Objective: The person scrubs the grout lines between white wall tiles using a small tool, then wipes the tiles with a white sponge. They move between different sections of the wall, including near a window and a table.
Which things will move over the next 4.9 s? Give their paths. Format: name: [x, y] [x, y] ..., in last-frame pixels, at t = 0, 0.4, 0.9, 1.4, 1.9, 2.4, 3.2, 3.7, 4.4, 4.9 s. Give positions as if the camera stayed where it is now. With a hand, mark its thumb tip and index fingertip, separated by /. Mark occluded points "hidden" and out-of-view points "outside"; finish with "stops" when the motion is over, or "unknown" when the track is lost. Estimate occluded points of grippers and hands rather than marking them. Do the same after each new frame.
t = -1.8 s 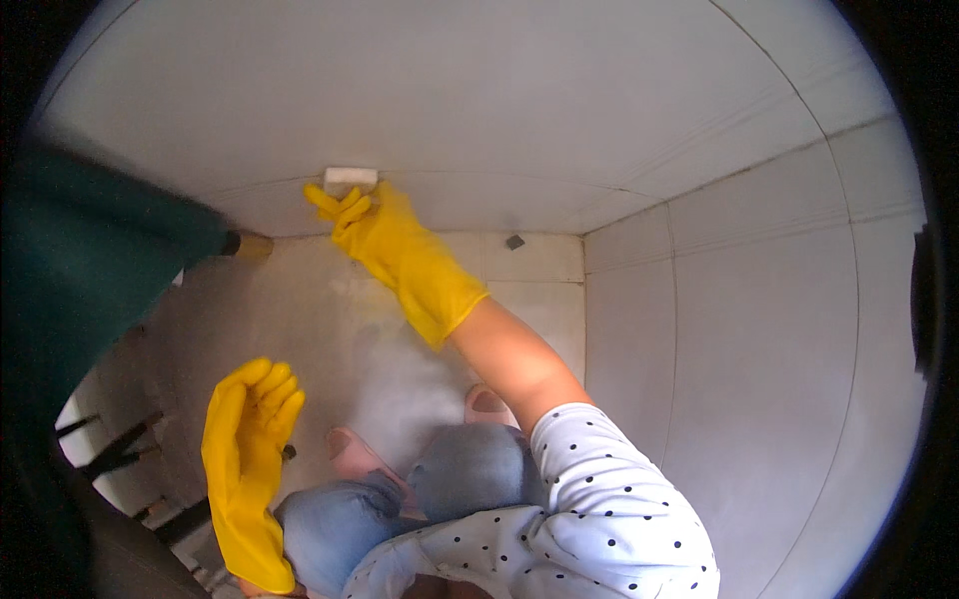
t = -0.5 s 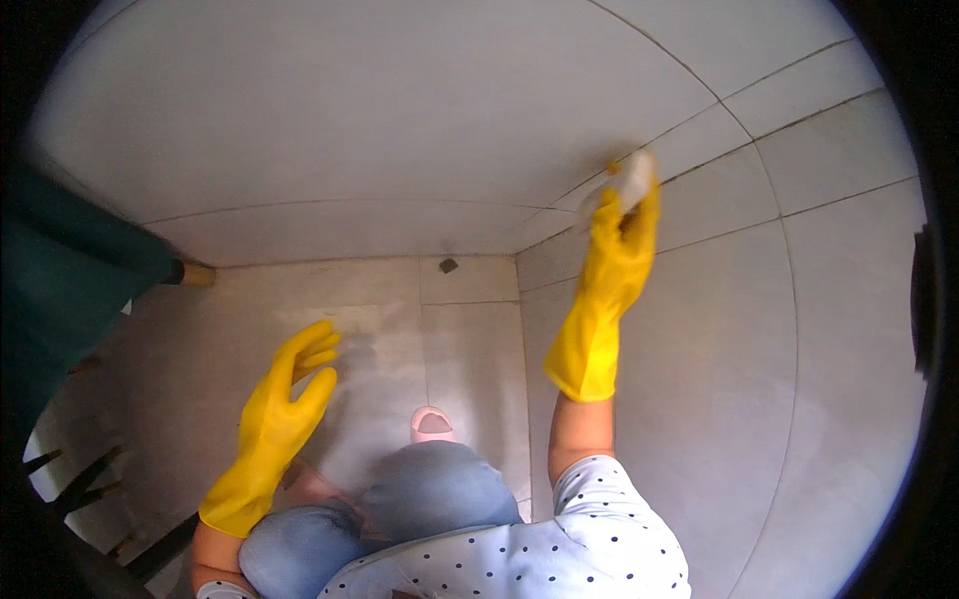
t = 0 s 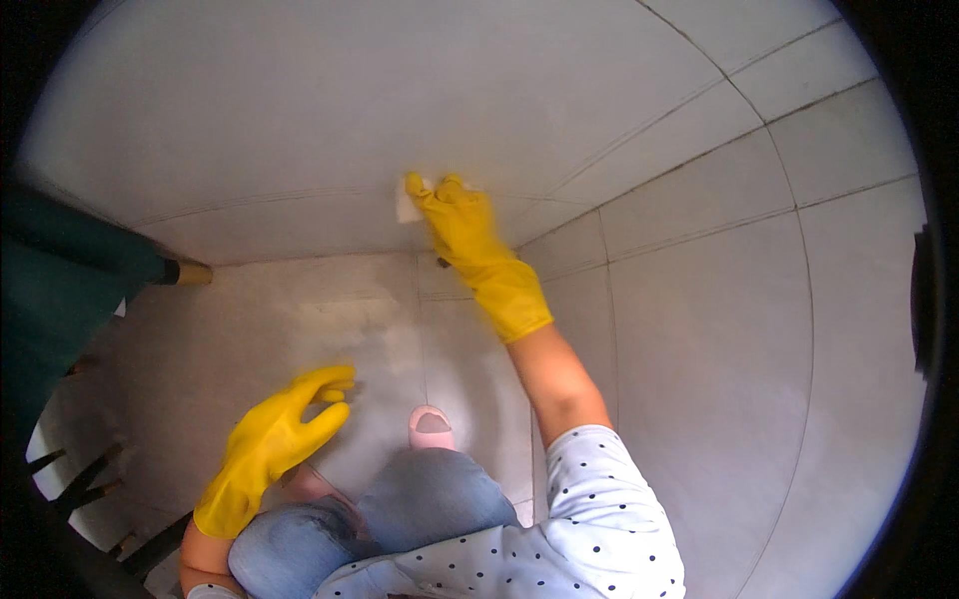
white rectangular sponge: [415, 201] [552, 47] outside [263, 96] [185, 182] hidden hidden hidden hidden hidden
left hand: [340, 415]/[337, 375] [331, 417]/[330, 384] [329, 425]/[324, 383] [344, 445]/[338, 403] [344, 468]/[339, 425] [324, 477]/[310, 429] [314, 494]/[295, 457] [303, 499]/[284, 463] [302, 508]/[282, 473] [315, 514]/[300, 486]
right hand: [443, 209]/[419, 169] [543, 83]/[557, 38] [513, 13]/outside [299, 104]/[244, 72] [217, 170]/[174, 155] [243, 234]/[229, 226] [275, 238]/[267, 236] [254, 237]/[251, 237] [262, 235]/[268, 227] [250, 236]/[258, 227]

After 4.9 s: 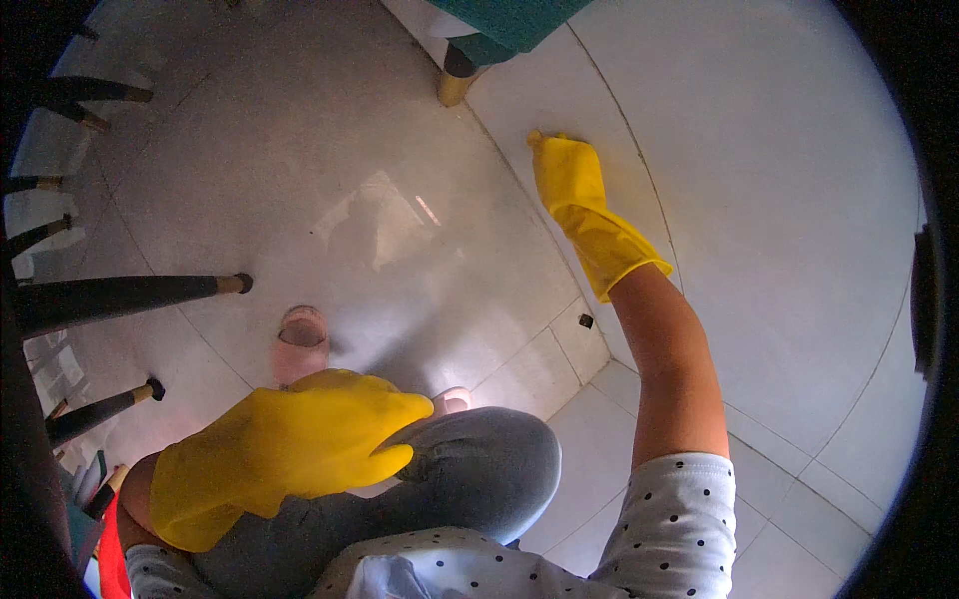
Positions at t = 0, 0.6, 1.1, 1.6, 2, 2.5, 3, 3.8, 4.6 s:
white rectangular sponge: hidden [546, 159] [559, 187] [546, 169] [523, 157] [551, 164] [486, 102] [553, 137] [563, 142]
left hand: [378, 443]/[402, 413] [438, 379]/[445, 351] [546, 160]/[535, 163] [527, 143]/[524, 152] [530, 140]/[526, 152] [536, 132]/[529, 137] [469, 79]/[470, 86] [536, 106]/[528, 107] [555, 116]/[540, 114]
right hand: [538, 147]/[542, 145] [548, 182]/[538, 158] [666, 293]/[668, 249] [817, 408]/[836, 377] [813, 408]/[834, 377] [814, 405]/[833, 381] [810, 407]/[828, 375] stops

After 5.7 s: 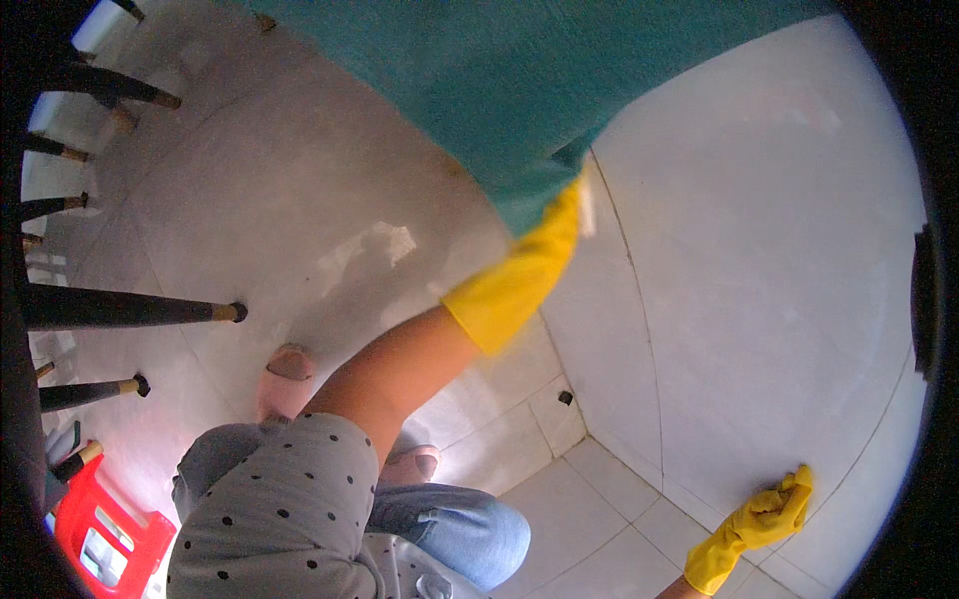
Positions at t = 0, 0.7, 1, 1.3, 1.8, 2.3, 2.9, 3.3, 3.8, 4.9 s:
white rectangular sponge: [586, 204] [528, 247] [565, 342] [562, 432] [523, 286] [630, 294] [571, 399] [508, 241] [570, 361] [625, 440]
left hand: [577, 203]/[569, 193] [513, 229]/[503, 246] [565, 319]/[560, 323] [573, 418]/[573, 404] [362, 469]/[401, 458] [344, 496]/[387, 487] [338, 465]/[383, 469] [318, 457]/[355, 448] [286, 377]/[328, 374] [355, 447]/[366, 433]
right hand: [782, 488]/[801, 466] [779, 494]/[802, 465] [708, 474]/[721, 443] [570, 438]/[564, 414] [552, 294]/[531, 283] [602, 303]/[609, 275] [582, 410]/[571, 402] [510, 242]/[502, 229] [567, 367]/[565, 359] [624, 428]/[621, 422]

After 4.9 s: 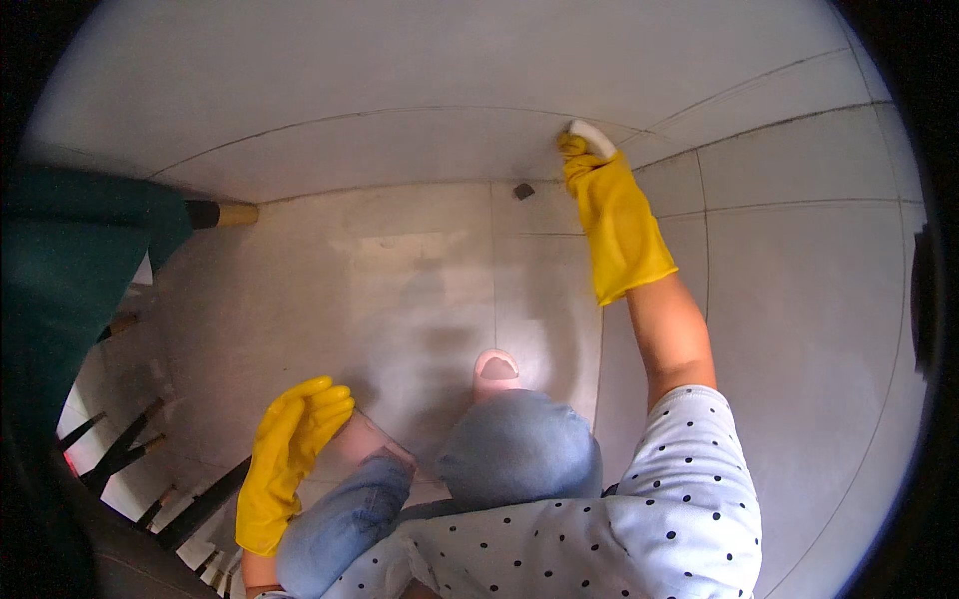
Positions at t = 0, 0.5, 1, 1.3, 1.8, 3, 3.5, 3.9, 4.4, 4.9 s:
white rectangular sponge: [592, 138] [659, 166] [529, 178] [601, 179] [592, 160] [561, 172] [581, 196] [474, 175] [482, 179] [338, 368]
left hand: [290, 397]/[322, 382] [295, 389]/[321, 375] [302, 380]/[321, 370] [297, 377]/[319, 367] [297, 374]/[319, 366] [303, 374]/[325, 363] [289, 376]/[312, 364] [298, 374]/[321, 363] [292, 383]/[313, 368] [326, 386]/[334, 371]
right hand: [574, 133]/[567, 132] [631, 170]/[654, 161] [533, 186]/[552, 174] [596, 172]/[600, 175] [575, 159]/[580, 157] [563, 158]/[575, 157] [573, 183]/[572, 187] [452, 170]/[461, 165] [447, 199]/[464, 188] [357, 356]/[351, 320]

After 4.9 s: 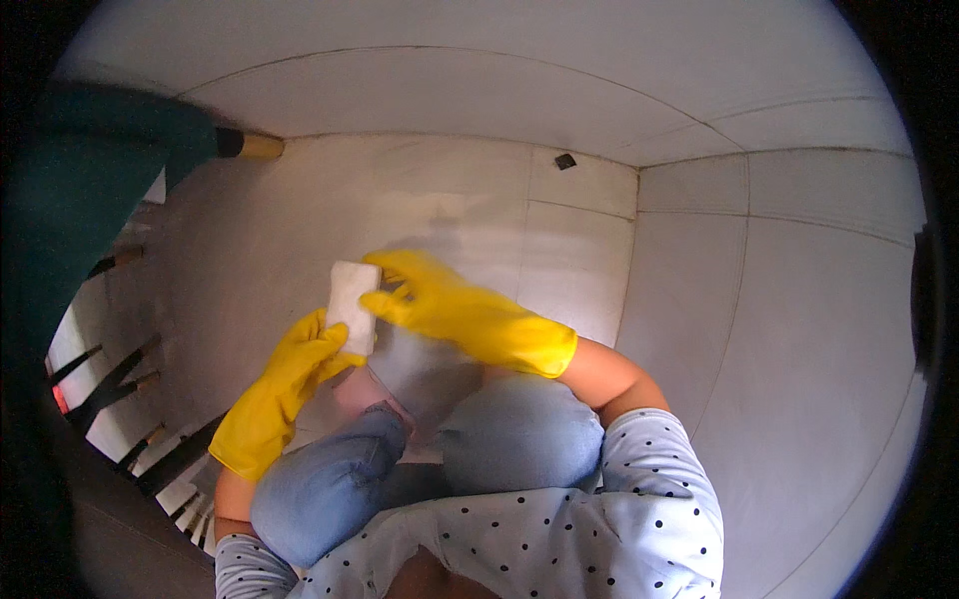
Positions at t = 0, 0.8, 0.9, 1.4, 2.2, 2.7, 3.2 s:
white rectangular sponge: [352, 307] [454, 316] [473, 321] [542, 290] hidden hidden [850, 133]
left hand: [337, 324]/[346, 310] [399, 334]/[388, 271] [440, 342]/[437, 276] [450, 363]/[429, 269] unknown
right hand: [374, 296]/[373, 260] [277, 510]/[118, 355] [194, 396]/[128, 301] [154, 110]/[201, 57] unknown

